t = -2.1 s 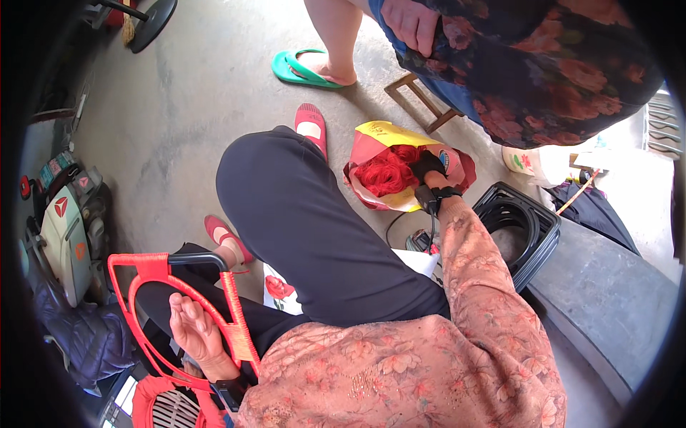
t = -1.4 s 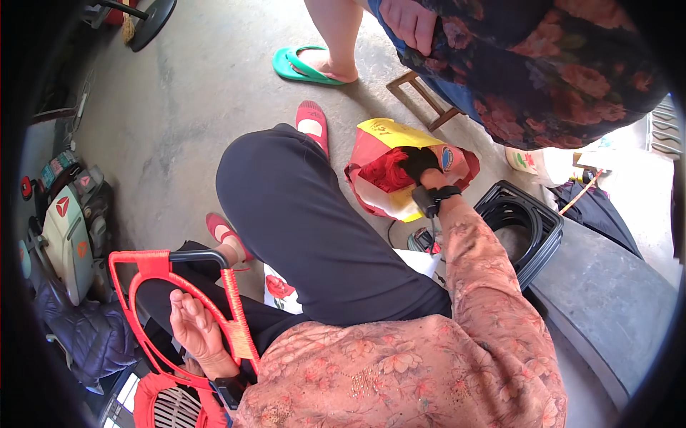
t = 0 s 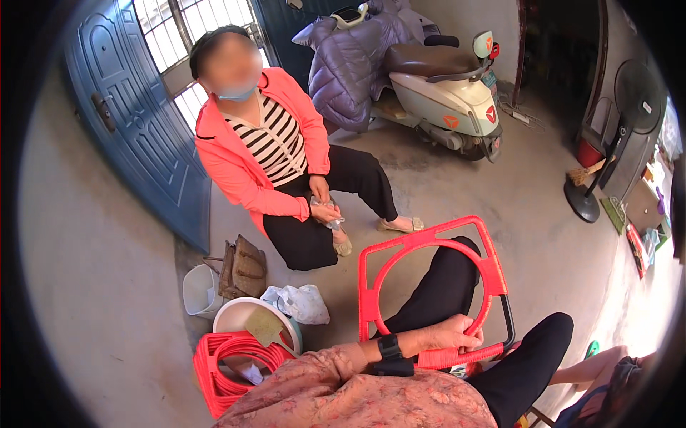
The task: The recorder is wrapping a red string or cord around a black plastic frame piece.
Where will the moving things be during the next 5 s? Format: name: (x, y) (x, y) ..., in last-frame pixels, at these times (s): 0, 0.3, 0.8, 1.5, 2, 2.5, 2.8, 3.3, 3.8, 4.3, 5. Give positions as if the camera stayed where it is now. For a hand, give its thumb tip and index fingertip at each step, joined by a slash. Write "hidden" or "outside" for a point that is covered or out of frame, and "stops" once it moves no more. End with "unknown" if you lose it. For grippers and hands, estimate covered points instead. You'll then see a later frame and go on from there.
bundle of red cord: hidden hidden hidden (521, 357) (522, 357) (518, 354) (507, 358) (506, 358) (511, 363) (505, 325) (496, 340)
left hand: (481, 344)/(478, 344) (486, 311)/(488, 316) (479, 313)/(475, 287) (480, 330)/(482, 322) (481, 333)/(481, 328) (482, 341)/(486, 330) (484, 351)/(494, 334) (489, 352)/(498, 333) (507, 345)/(512, 329) (499, 330)/(507, 320) (491, 339)/(504, 336)
right hand: (537, 360)/(535, 357) (541, 353)/(538, 349) (545, 348)/(540, 340) (542, 340)/(536, 332) (537, 335)/(531, 327) (534, 335)/(528, 327) (523, 335)/(517, 328) (509, 344)/(511, 344) (527, 345)/(521, 342) (552, 346)/(540, 327) (516, 349)/(517, 325)

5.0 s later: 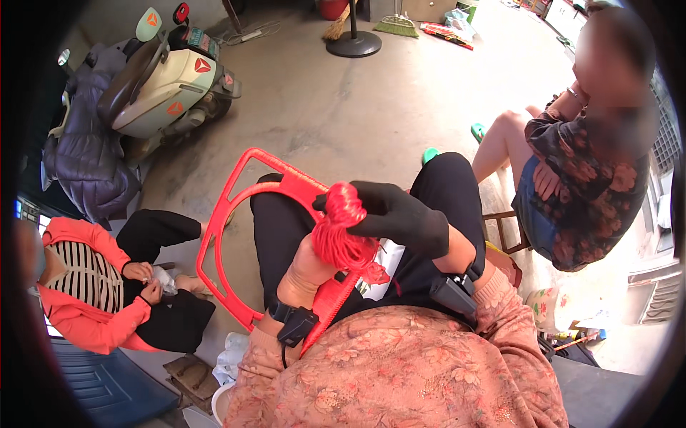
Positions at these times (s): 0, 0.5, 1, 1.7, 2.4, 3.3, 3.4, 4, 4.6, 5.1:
bundle of red cord: (343, 228) (418, 165) (461, 242) (404, 245) (399, 253) (395, 243) (394, 243) (393, 240) (406, 237) (404, 267)
left hand: (339, 232)/(351, 215) (359, 235)/(377, 250) (366, 230)/(373, 250) (357, 240)/(349, 230) (364, 244)/(370, 230) (370, 244)/(374, 239) (370, 244)/(373, 239) (372, 245)/(367, 236) (367, 237)/(371, 236) (361, 233)/(371, 237)
right hand: (351, 225)/(331, 201) (440, 145)/(419, 131) (451, 229)/(447, 216) (385, 235)/(384, 225) (377, 243)/(379, 241) (383, 239)/(381, 230) (382, 240)/(380, 230) (379, 240)/(380, 226) (390, 234)/(394, 223) (384, 264)/(393, 256)

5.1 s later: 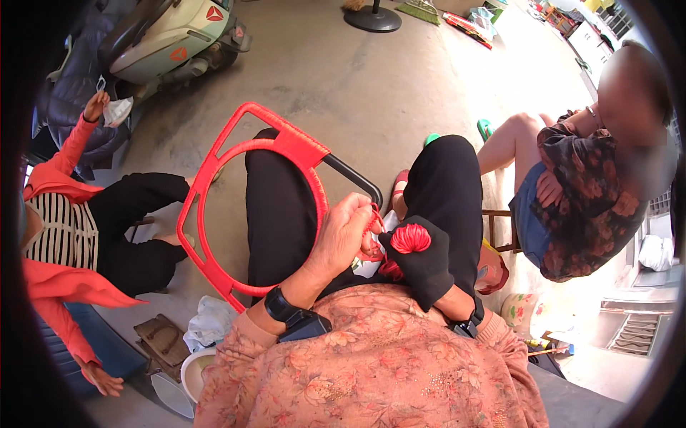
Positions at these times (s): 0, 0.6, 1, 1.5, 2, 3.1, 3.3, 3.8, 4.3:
bundle of red cord: (405, 246) (394, 251) (413, 250) (394, 255) (394, 244) (399, 233) (401, 235) (392, 222) (404, 228)
left hand: (366, 203)/(374, 211) (369, 208)/(373, 210) (363, 205)/(370, 205) (368, 209)/(368, 206) (365, 209)/(368, 207) (361, 208)/(365, 219) (362, 214)/(367, 228) (370, 224)/(375, 231) (363, 219)/(368, 232)
right hand: (385, 240)/(395, 233) (370, 253)/(382, 249) (389, 237)/(393, 240) (373, 256)/(381, 249) (370, 240)/(381, 239) (391, 238)/(385, 215) (388, 240)/(386, 216) (368, 217)/(376, 224) (383, 215)/(383, 215)

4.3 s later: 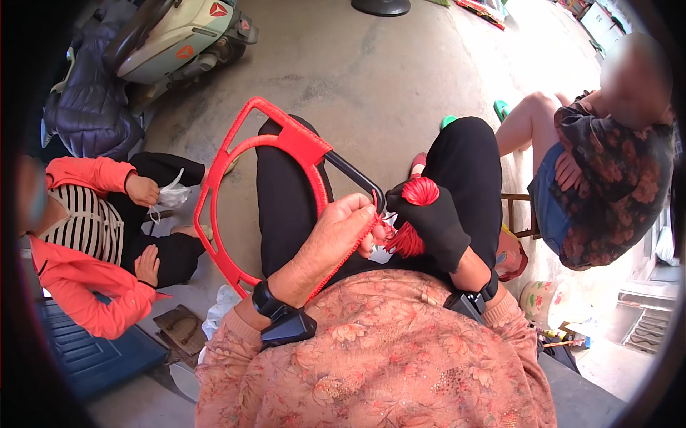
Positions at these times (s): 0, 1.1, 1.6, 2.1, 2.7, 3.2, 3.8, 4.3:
bundle of red cord: (415, 212) (419, 227) (408, 230) (396, 241) (506, 230) (530, 216) (347, 160) (355, 182)
left hand: (371, 204)/(377, 217) (372, 203)/(375, 210) (369, 203)/(371, 206) (366, 202)/(369, 206) (364, 212)/(362, 218) (350, 203)/(350, 192) (342, 201)/(324, 177) (348, 204)/(340, 210)
right hand: (392, 199)/(393, 199) (397, 222)/(399, 204) (388, 233)/(385, 219) (385, 235)/(387, 223) (528, 197)/(517, 187) (547, 198)/(538, 190) (376, 172)/(366, 143) (381, 200)/(375, 180)

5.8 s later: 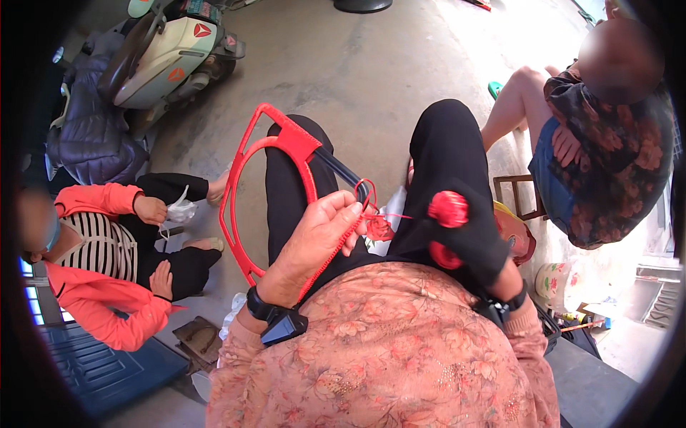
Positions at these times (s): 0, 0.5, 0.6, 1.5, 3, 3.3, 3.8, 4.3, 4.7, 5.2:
bundle of red cord: (447, 223) (402, 203) (404, 195) (409, 237) (417, 204) (393, 214) (387, 210) (388, 209) (389, 209) (414, 195)
left hand: (359, 202)/(367, 213) (359, 208)/(368, 215) (361, 208)/(370, 215) (352, 197)/(362, 202) (351, 204)/(358, 208) (350, 203)/(355, 205) (349, 198)/(354, 206) (360, 205)/(363, 211) stops
right hand: (423, 226)/(432, 203) (378, 201)/(385, 183) (377, 193)/(383, 175) (390, 249)/(384, 223) (390, 197)/(396, 182) (368, 216)/(372, 197) (370, 218)/(371, 195) (370, 216)/(373, 198) (382, 212)/(376, 190) (386, 185)/(393, 171)

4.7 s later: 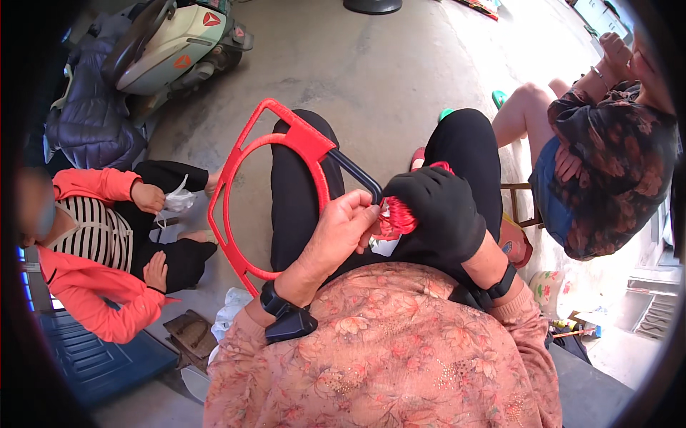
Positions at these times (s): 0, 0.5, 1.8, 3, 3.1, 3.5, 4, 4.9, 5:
bundle of red cord: (405, 209) (427, 197) (390, 211) (524, 252) (486, 242) (433, 239) (423, 257) (444, 250) (443, 249)
left hand: (377, 204)/(379, 209) (370, 200)/(377, 209) (373, 203)/(378, 208) (368, 192)/(374, 200) (369, 193)/(375, 201) (369, 195)/(374, 204) (383, 199)/(378, 207) (383, 214)/(379, 209) (383, 214)/(379, 210)
right hand: (397, 211)/(394, 190) (402, 186)/(409, 173) (388, 207)/(384, 186) (514, 248)/(515, 231) (477, 234)/(474, 213) (400, 230)/(397, 225) (393, 243)/(406, 249) (425, 233)/(430, 244) (424, 234)/(428, 245)

